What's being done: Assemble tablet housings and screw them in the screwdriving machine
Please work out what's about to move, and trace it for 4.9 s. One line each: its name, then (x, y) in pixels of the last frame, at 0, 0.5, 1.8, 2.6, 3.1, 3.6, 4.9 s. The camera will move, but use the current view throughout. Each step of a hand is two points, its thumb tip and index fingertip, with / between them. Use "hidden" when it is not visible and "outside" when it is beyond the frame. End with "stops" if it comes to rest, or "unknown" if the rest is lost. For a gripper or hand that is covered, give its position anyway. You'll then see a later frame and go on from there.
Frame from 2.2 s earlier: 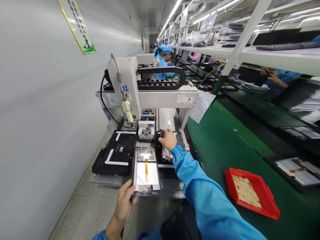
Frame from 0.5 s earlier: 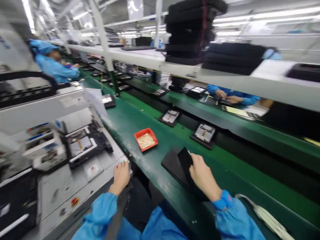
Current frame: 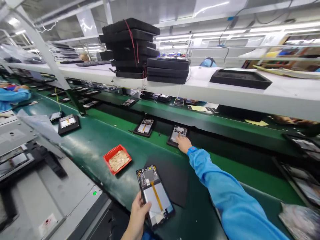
open tablet housing with orange ribbon cable: (155, 195) (171, 157) (194, 159) stops
open tablet housing with orange ribbon cable: (178, 135) (183, 130) (160, 181) (155, 183) stops
left hand: (153, 200)/(149, 188) (159, 163)/(160, 159) (141, 190)/(142, 194) (142, 186)/(145, 186) (145, 183)/(146, 182) (141, 193)/(143, 193) (140, 202)/(144, 205)
right hand: (177, 143)/(177, 139) (185, 132)/(183, 129) (176, 195)/(163, 188) (146, 208)/(144, 206) (142, 204)/(147, 202) (146, 198)/(147, 197) (142, 199)/(146, 199)

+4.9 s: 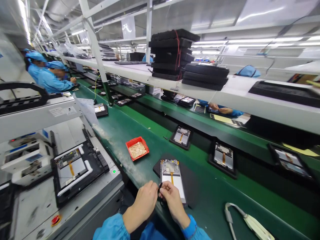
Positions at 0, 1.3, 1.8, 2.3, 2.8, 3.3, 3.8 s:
open tablet housing with orange ribbon cable: (172, 180) (172, 180) (172, 180) (172, 180) (172, 180) (147, 179) (17, 228)
left hand: (155, 190)/(158, 194) (160, 197)/(163, 200) (160, 206)/(166, 204) (165, 214)/(172, 204) (160, 200)/(162, 194) (133, 200)/(136, 197) outside
right hand: (159, 187)/(161, 189) (179, 205)/(174, 202) (177, 207)/(172, 204) (181, 211)/(173, 201) (192, 201)/(189, 195) (177, 175)/(176, 171) (55, 165)/(56, 156)

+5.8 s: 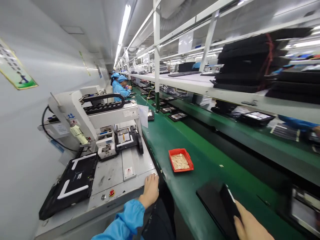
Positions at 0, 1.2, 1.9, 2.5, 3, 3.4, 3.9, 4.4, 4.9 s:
open tablet housing with orange ribbon cable: (305, 212) outside outside (227, 218) (224, 217) stops
left hand: (157, 188)/(161, 179) (250, 234)/(242, 219) outside/(318, 204) (204, 214)/(206, 215) (207, 216)/(208, 218) (208, 228)/(213, 235) (203, 227)/(205, 231) (197, 215)/(197, 218) (182, 164)/(181, 163)

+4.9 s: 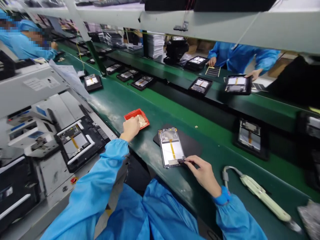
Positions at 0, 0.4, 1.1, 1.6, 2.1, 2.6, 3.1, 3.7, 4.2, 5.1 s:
open tablet housing with orange ribbon cable: (74, 141) (74, 141) (74, 141) (74, 141) (74, 141) (74, 141) (74, 141) (73, 135) (87, 115) (178, 144)
open tablet housing with orange ribbon cable: (171, 147) (171, 147) (171, 147) (171, 147) (172, 147) (171, 146) (51, 174) outside (48, 140) (52, 102)
left hand: (138, 122)/(138, 121) (147, 150)/(149, 153) (169, 173)/(176, 166) (171, 174)/(177, 167) (163, 162)/(163, 159) (167, 158)/(164, 157) (63, 194)/(69, 187) (28, 203)/(38, 200) (56, 146)/(62, 150) (116, 151)/(120, 145)
right hand: (187, 162)/(185, 162) (182, 166)/(177, 166) (182, 168)/(176, 166) (186, 170)/(177, 163) (189, 160)/(184, 155) (185, 225)/(165, 208) unknown

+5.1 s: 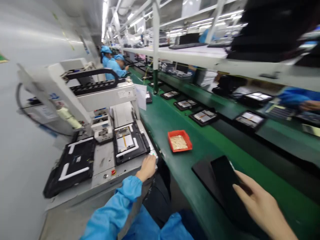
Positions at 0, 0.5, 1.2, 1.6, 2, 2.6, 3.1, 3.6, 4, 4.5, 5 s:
open tablet housing with orange ribbon cable: (231, 190) (224, 184) hidden hidden (211, 131) (236, 133) stops
open tablet housing with orange ribbon cable: (204, 117) (204, 117) (204, 117) (214, 119) (235, 110) (277, 157) (235, 195) (229, 193) stops
left hand: (153, 164)/(157, 159) (204, 207)/(205, 199) unknown
right hand: (236, 184)/(232, 170) (224, 191)/(225, 176) (209, 126)/(210, 124) (205, 125)/(207, 122) (244, 113)/(242, 112) outside/(308, 167) (256, 233)/(244, 206) (218, 216)/(210, 211) (224, 207)/(221, 209) (221, 207)/(217, 211) (217, 208)/(215, 212)

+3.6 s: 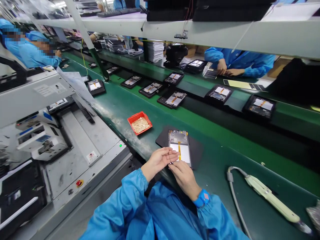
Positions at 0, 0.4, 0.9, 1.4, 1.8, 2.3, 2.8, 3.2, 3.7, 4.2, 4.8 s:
open tablet housing with orange ribbon cable: (179, 148) (179, 148) (179, 148) (179, 148) (179, 148) (179, 148) (179, 148) (179, 148) (179, 148) (179, 149) (114, 153)
left hand: (170, 150)/(172, 149) (171, 160)/(172, 160) (169, 164)/(174, 166) (167, 164)/(171, 168) (166, 165)/(170, 169) (140, 123)/(138, 124) (147, 138)/(149, 136) (165, 166)/(171, 164) (172, 175)/(180, 168) (170, 165)/(170, 163) (109, 174)/(114, 174)
right hand: (172, 169)/(167, 168) (174, 160)/(174, 162) (172, 162)/(172, 166) (170, 164)/(171, 167) (169, 164)/(170, 167) (191, 160)/(192, 161) (185, 169)/(180, 166) (184, 170)/(178, 168) (190, 174)/(181, 168) (196, 167)/(191, 160) (141, 151)/(139, 149)

